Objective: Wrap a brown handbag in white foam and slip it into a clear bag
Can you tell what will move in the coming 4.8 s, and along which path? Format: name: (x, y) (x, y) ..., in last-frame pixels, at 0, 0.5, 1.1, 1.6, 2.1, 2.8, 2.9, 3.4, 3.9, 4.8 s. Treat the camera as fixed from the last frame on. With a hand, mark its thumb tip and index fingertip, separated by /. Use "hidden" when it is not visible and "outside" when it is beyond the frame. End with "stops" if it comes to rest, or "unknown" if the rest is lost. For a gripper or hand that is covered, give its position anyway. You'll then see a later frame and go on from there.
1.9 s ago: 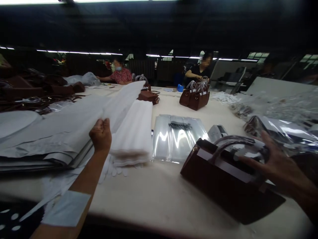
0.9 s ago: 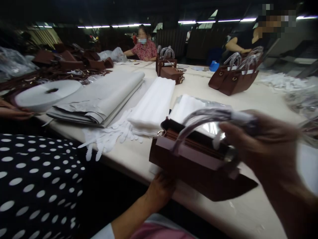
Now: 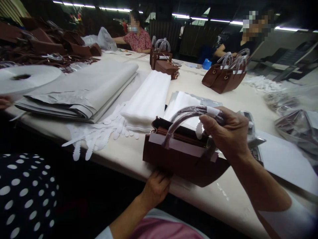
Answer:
brown handbag: (184, 155) (182, 128) (182, 128) (182, 128) (182, 128) (201, 154) (201, 155) (199, 156) (195, 158) (192, 164)
white foam sheet: (181, 103) (186, 107) (189, 98) (184, 88) (203, 102) (196, 125) (194, 124) (194, 120) (188, 125) (190, 129)
white paper strip: (183, 145) (182, 153) (182, 153) (182, 153) (182, 153) (189, 156) (189, 155) (186, 153) (184, 153) hidden
right hand: (200, 117)/(206, 124) (216, 102)/(214, 105) (204, 82)/(201, 80) (197, 81)/(197, 69) (215, 102)/(209, 104) (202, 114)/(198, 114) (204, 113)/(200, 115) (203, 115)/(204, 118) (201, 116)/(201, 118) (206, 150)/(208, 138)

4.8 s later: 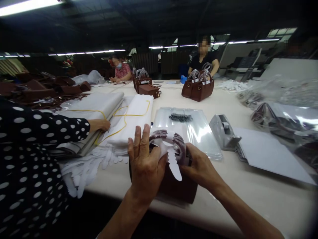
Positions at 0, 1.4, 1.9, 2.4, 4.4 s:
brown handbag: (171, 181) (166, 171) (169, 170) (169, 163) (168, 163)
white foam sheet: (161, 147) (171, 117) stops
left hand: (162, 150)/(161, 153) (159, 201)/(148, 191) (162, 188)/(161, 190) (164, 182)/(164, 186) (162, 131)/(161, 131)
right hand: (180, 163)/(180, 151) (179, 144)/(181, 132) (177, 145)/(178, 144) (194, 204)/(188, 177) (196, 167)/(190, 159)

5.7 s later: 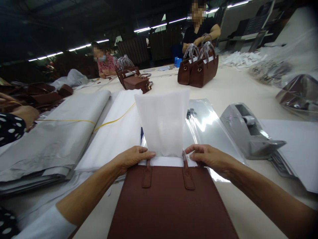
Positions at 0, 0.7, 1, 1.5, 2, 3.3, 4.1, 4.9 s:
brown handbag: (169, 202) (165, 186) (165, 182) (155, 180) (161, 184) (166, 179) (160, 181) (158, 173)
white paper strip: (166, 161) (171, 166) (171, 167) (159, 164) (157, 164) (161, 166) (159, 168) (165, 165)
left hand: (156, 155)/(149, 160) (152, 157)/(152, 152) (154, 156)/(153, 159) (154, 155)/(154, 153) (150, 173)/(147, 150) (155, 185)/(149, 159) (146, 162)/(149, 162) (144, 165)/(146, 164)
right hand: (190, 159)/(186, 155) (189, 155)/(185, 151) (185, 156)/(185, 164) (169, 161)/(161, 164) (156, 158)/(158, 162) (155, 158)/(156, 165) (156, 161)/(159, 169) (180, 148)/(186, 159)

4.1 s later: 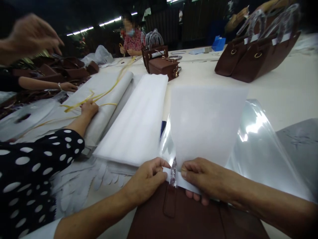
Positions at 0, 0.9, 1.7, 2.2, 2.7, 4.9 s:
brown handbag: (194, 218) (197, 212) (219, 228) hidden outside hidden
white foam sheet: (205, 126) (205, 126) (205, 126) (205, 126) (205, 126) outside
white paper strip: (183, 181) (196, 185) (214, 202) (200, 195) (200, 195) hidden
left hand: (169, 172)/(171, 171) (166, 175)/(168, 173) (221, 227)/(202, 198) (215, 125)/(206, 72) unknown
right hand: (181, 174)/(185, 187) (234, 179)/(239, 196) (233, 200)/(240, 213) (294, 215)/(272, 195) unknown

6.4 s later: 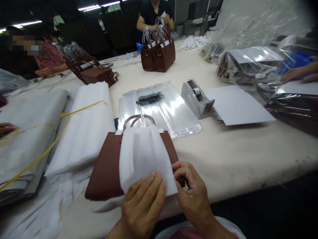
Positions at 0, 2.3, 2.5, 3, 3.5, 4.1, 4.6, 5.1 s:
brown handbag: (134, 165) (132, 165) (131, 168) (129, 168) (132, 168) (116, 177) (126, 173) (126, 170)
white foam sheet: (145, 158) (146, 160) (144, 159) (145, 157) (145, 159) (137, 163) (143, 152) (146, 149)
piece of clear tape: hidden hidden (180, 180) (163, 201) (172, 211) hidden hidden hidden
left hand: (159, 197)/(168, 187) (153, 208)/(165, 199) (153, 209)/(164, 200) (158, 210)/(163, 203) (159, 213)/(168, 202) (136, 237)/(143, 234) (121, 137)/(128, 132) (125, 135)/(129, 133)

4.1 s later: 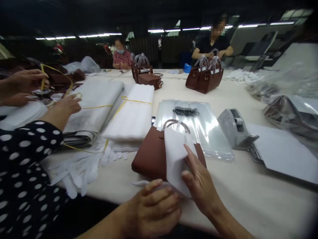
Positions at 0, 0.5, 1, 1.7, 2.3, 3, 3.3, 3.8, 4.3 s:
brown handbag: (164, 156) (164, 158) (167, 156) (174, 165) (190, 167) (189, 169) (191, 165) (193, 162) (194, 162)
white foam sheet: (179, 154) (180, 149) (185, 147) (175, 152) (187, 158) (190, 165) (191, 162) stops
left hand: (170, 207)/(179, 207) (164, 130)/(170, 129) (169, 130)/(172, 130) (141, 183)/(138, 168) (174, 186)/(169, 187) (166, 179)/(165, 184) (165, 178)/(164, 173) (173, 198)/(177, 186) (171, 187)/(177, 189)
right hand: (178, 172)/(182, 148) (177, 167)/(180, 151) (184, 166)/(185, 147) (159, 161)/(157, 143) (178, 174)/(165, 163) (183, 196)/(168, 185) (183, 198)/(169, 184) (180, 199)/(170, 187) (211, 183)/(204, 180)

